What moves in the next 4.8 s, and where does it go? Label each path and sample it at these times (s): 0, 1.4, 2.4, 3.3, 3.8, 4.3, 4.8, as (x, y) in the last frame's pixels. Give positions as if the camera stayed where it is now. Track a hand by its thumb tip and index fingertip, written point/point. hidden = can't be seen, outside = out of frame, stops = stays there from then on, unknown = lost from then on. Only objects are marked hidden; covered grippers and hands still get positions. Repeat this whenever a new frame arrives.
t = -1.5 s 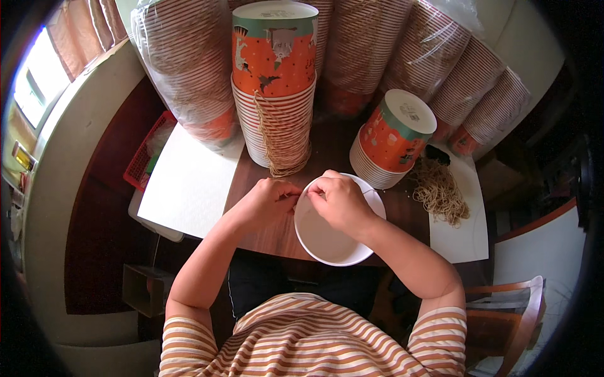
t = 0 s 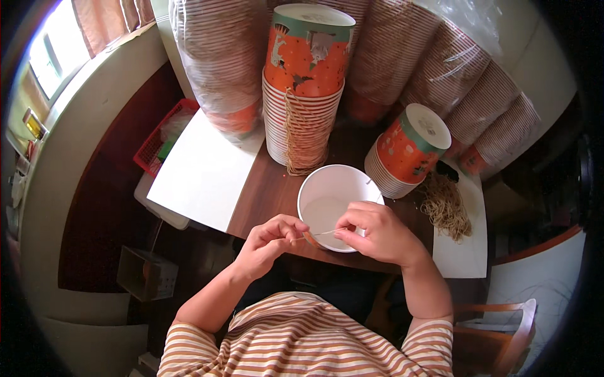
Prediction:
paper bucket with white interior: (340, 207) (337, 209) (303, 203) (295, 204) stops
piece of tan twine: (323, 233) (322, 221) (306, 211) (291, 212) stops
left hand: (290, 242)/(293, 246) (299, 244)/(298, 240) (296, 252)/(292, 250) (295, 258)/(296, 250) (292, 258)/(294, 251) (294, 257)/(295, 251) (291, 252)/(294, 250)
right hand: (340, 234)/(344, 230) (316, 241)/(319, 236) (309, 255)/(302, 249) (307, 252)/(300, 248) stops

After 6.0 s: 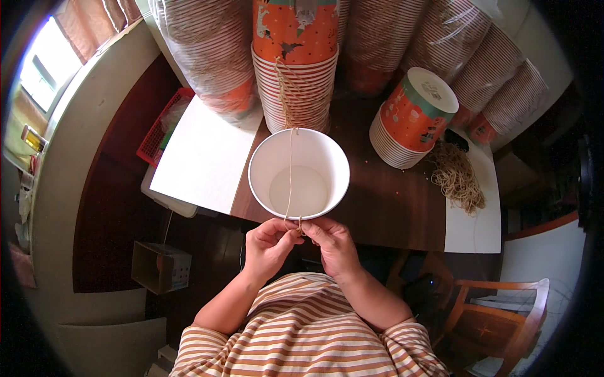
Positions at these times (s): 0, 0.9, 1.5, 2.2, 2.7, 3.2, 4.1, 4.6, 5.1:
paper bucket with white interior: (299, 175) (297, 172) (289, 177) (287, 174) (288, 173) (288, 173) (289, 172) (286, 175) (281, 177)
piece of tan twine: (291, 188) (292, 185) (280, 189) (277, 191) (283, 190) (278, 189) (274, 192) (274, 194) (255, 200)
left hand: (295, 231)/(298, 226) (291, 231)/(296, 228) (285, 234)/(290, 231) (289, 235)/(290, 227) (294, 228)/(295, 223) (287, 227)/(294, 225) (281, 230)/(290, 231) (286, 235)/(292, 241) (274, 231)/(275, 237)

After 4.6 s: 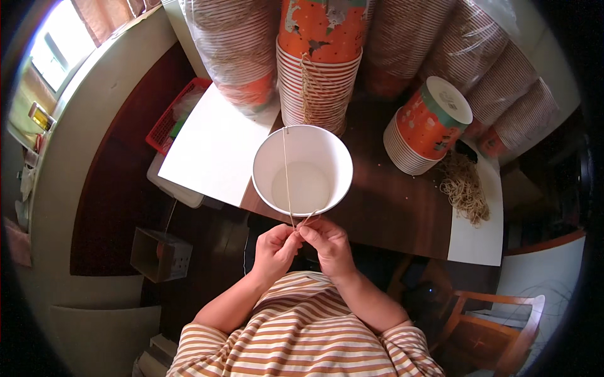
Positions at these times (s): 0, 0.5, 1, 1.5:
piece of tan twine: (288, 189) (268, 194) (262, 190) (261, 187)
left hand: (297, 232)/(302, 238) (285, 227)/(284, 233) (306, 232)/(308, 220) (307, 237)/(310, 228)
right hand: (306, 228)/(300, 227) (317, 218)/(314, 215) (318, 218)/(313, 215) (314, 222)/(314, 221)

